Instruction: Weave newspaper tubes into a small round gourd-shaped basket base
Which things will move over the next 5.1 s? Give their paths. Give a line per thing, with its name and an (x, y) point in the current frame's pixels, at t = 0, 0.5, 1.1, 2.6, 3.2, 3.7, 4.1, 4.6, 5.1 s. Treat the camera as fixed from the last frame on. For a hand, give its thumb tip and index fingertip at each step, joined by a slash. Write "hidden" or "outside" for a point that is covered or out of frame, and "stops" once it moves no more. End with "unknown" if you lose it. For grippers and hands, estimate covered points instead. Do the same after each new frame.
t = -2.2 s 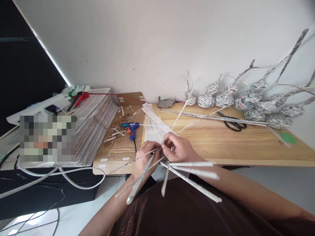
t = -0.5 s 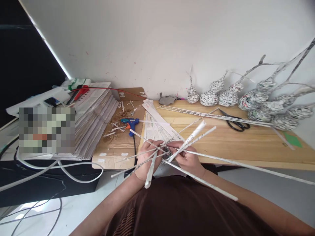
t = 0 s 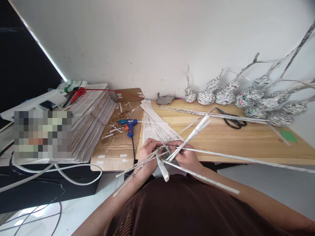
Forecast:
left hand: (162, 147)/(164, 145) (162, 147)/(164, 146) (161, 146)/(164, 146) (161, 147)/(165, 146) (164, 146)/(167, 146) (162, 145)/(164, 147) (163, 147)/(164, 147) (156, 150)/(162, 145) (160, 153)/(164, 152)
right hand: (170, 146)/(166, 146) (170, 148)/(167, 147) (171, 147)/(171, 148) (174, 151)/(171, 152) (173, 154)/(168, 152) (173, 152)/(171, 153) (172, 154)/(167, 152) (171, 152)/(166, 151) (173, 152)/(166, 151)

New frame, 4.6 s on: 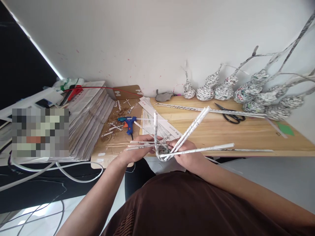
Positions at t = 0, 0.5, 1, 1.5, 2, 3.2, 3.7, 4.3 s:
left hand: (156, 146)/(162, 141) (160, 150)/(163, 148) (165, 148)/(163, 145) (163, 146)/(165, 147) (162, 146)/(164, 146) (160, 144)/(164, 143) (160, 144)/(163, 143) (160, 142)/(161, 142)
right hand: (171, 148)/(166, 147) (173, 148)/(165, 147) (173, 149)/(167, 149) (173, 148)/(167, 147) (164, 156)/(166, 151) (165, 154)/(168, 155) (152, 166)/(148, 161) (171, 145)/(171, 145)

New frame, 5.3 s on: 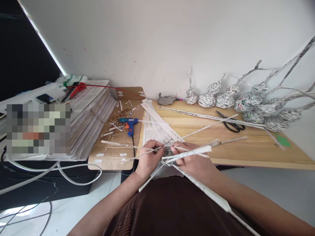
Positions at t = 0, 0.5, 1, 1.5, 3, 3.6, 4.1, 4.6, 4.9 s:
woven newspaper basket base with tube spokes: (168, 154) (169, 154) (171, 157) (171, 157) (172, 157) (171, 160) (165, 147) (165, 142) (164, 142)
left hand: (162, 147)/(163, 148) (164, 148)/(164, 149) (166, 150)/(168, 150) (166, 150)/(168, 150) (168, 148)/(171, 148) (169, 151)/(171, 150) (160, 141)/(163, 138) (160, 136)/(162, 135) (160, 136)/(162, 136)
right hand: (174, 151)/(172, 151) (175, 149)/(170, 145) (195, 134)/(195, 131) (193, 133)/(189, 133) (177, 154)/(175, 152) (176, 152)/(176, 150) (167, 142)/(169, 137) unknown

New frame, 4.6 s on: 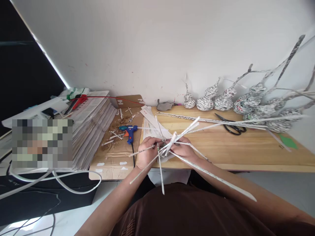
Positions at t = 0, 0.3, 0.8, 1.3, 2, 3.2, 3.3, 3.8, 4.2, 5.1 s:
woven newspaper basket base with tube spokes: (164, 149) (163, 149) (165, 150) (167, 149) (168, 152) (170, 155) (170, 155) (170, 155) (171, 155) (172, 158)
left hand: (160, 142)/(161, 142) (159, 143)/(161, 142) (163, 146)/(165, 146) (161, 147)/(163, 147) (163, 148)/(165, 147) (166, 149)/(170, 151) (165, 148)/(169, 149) (166, 147)/(167, 148) (164, 149)/(165, 152) (166, 150)/(171, 147)

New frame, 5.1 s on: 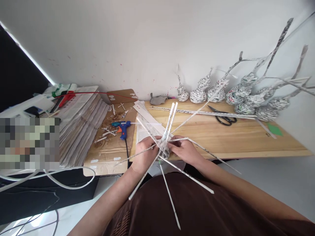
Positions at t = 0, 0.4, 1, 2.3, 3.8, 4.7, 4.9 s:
right hand: (165, 145)/(166, 145) (168, 146)/(176, 147) (167, 143)/(163, 144) (169, 133)/(169, 131) (170, 146)/(169, 143) (170, 146)/(169, 146) (170, 146)/(170, 146)

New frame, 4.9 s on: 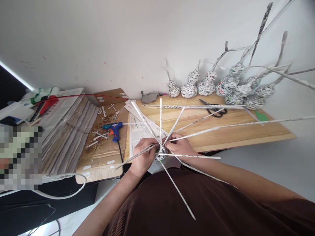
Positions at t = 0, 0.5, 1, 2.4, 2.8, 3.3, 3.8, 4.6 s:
right hand: (164, 143)/(164, 143) (165, 144)/(163, 143) (166, 140)/(163, 141) (138, 224)/(134, 206) (160, 139)/(160, 141) (161, 138)/(162, 138) (158, 139)/(159, 139) (162, 139)/(163, 140)

